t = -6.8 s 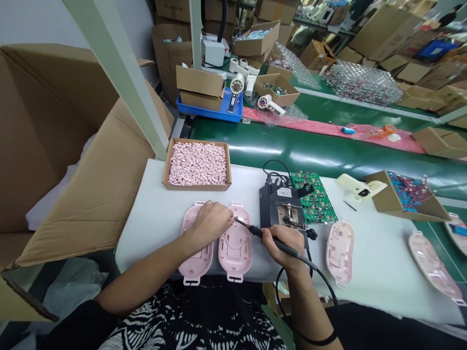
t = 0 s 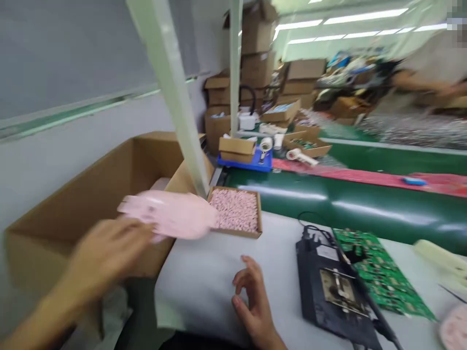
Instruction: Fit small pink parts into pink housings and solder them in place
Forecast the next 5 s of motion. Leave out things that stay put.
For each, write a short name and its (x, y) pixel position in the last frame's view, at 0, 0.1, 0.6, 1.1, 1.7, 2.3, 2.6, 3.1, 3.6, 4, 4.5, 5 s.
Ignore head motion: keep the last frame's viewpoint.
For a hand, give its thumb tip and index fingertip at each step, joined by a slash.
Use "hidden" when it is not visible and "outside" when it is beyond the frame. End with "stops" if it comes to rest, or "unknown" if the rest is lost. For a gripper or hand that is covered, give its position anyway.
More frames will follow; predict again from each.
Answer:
pink plastic housing: hidden hidden (218, 266) (222, 269) (226, 280) stops
pink plastic housing: (171, 214) (217, 277) (277, 302) (281, 297) (257, 286) (259, 288) stops
left hand: (153, 244)/(161, 238) (177, 283)/(181, 286) (190, 259)/(197, 264) (203, 295)/(207, 295) (217, 323)/(224, 298) (237, 224)/(231, 223) (233, 225)/(232, 225) (229, 210)/(231, 210) (193, 253)/(196, 255) (197, 256)/(196, 252) (193, 258)/(193, 257) (222, 257)/(223, 257)
right hand: (235, 296)/(241, 264) (232, 317)/(252, 277) (292, 348)/(289, 338) (283, 338)/(281, 330) (260, 332)/(259, 302) (244, 226)/(247, 226) (243, 226)/(246, 228) (246, 214)/(246, 214) (258, 262)/(253, 259) (256, 264)/(246, 260) (265, 266)/(256, 256) (270, 266)/(262, 262)

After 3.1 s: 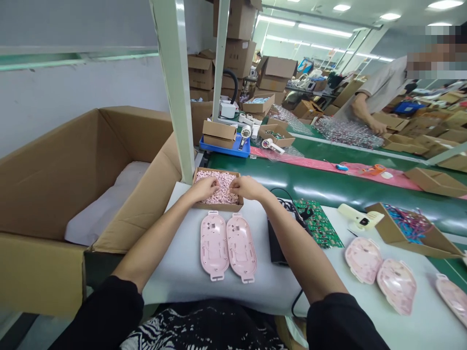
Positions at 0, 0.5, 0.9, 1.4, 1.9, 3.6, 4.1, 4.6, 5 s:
pink plastic housing: (242, 248) (241, 249) (242, 250) (242, 250) (243, 249) (234, 215) (243, 221) (245, 250) (241, 273)
left hand: (216, 187)/(218, 188) (183, 227)/(185, 229) (186, 230)/(185, 227) (182, 232)/(181, 231) (210, 228)/(211, 228) unknown
right hand: (231, 190)/(231, 191) (242, 227)/(237, 226) (239, 230)/(231, 229) (246, 230)/(239, 224) (251, 229)/(244, 228) (236, 223)/(237, 206) (241, 229)/(244, 211) (252, 238)/(255, 224) (259, 243)/(261, 225)

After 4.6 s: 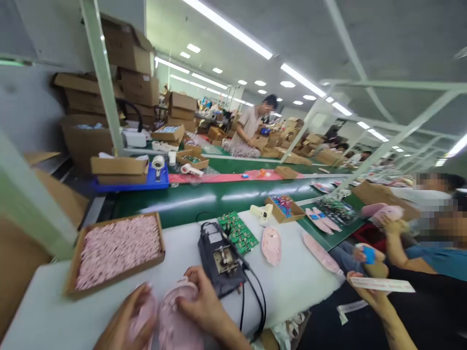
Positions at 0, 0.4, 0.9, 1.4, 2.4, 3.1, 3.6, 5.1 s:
black soldering iron: (239, 258) (239, 258) (239, 258) (239, 258) (239, 258) (241, 248) (266, 268) (213, 302)
pink plastic housing: (179, 321) outside outside outside outside (161, 315) hidden (178, 345)
right hand: (183, 300)/(185, 276) (186, 311)/(188, 280) (183, 322)/(181, 295) (182, 324)/(182, 296) (180, 326)/(179, 298) (240, 245)/(235, 242) (272, 294)/(261, 265) (202, 291)/(208, 309)

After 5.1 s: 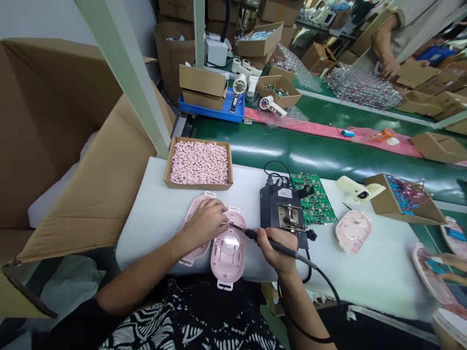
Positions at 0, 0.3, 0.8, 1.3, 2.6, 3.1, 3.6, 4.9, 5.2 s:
black soldering iron: (266, 240) (266, 241) (266, 240) (266, 240) (268, 240) (251, 233) (231, 228) (228, 225) (227, 224)
pink plastic housing: (196, 226) (196, 226) (196, 226) (196, 226) (196, 226) (190, 241) (185, 244) stops
left hand: (228, 224)/(228, 223) (228, 224)/(227, 223) (229, 223)/(227, 223) (228, 224)/(227, 223) (229, 224)/(228, 224) (190, 220)/(192, 214) (195, 218)/(197, 217) stops
right hand: (259, 227)/(259, 242) (259, 228)/(259, 242) (258, 228)/(258, 241) (258, 227)/(258, 241) (260, 228)/(258, 239) (240, 228)/(243, 228) (223, 218)/(225, 226) (221, 215)/(222, 227) (221, 214)/(222, 226)

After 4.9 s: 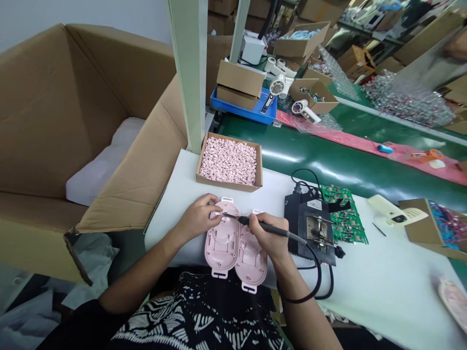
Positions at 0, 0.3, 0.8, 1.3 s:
right hand: (252, 215)/(250, 227) (252, 213)/(251, 226) (251, 215)/(250, 227) (267, 216)/(265, 224)

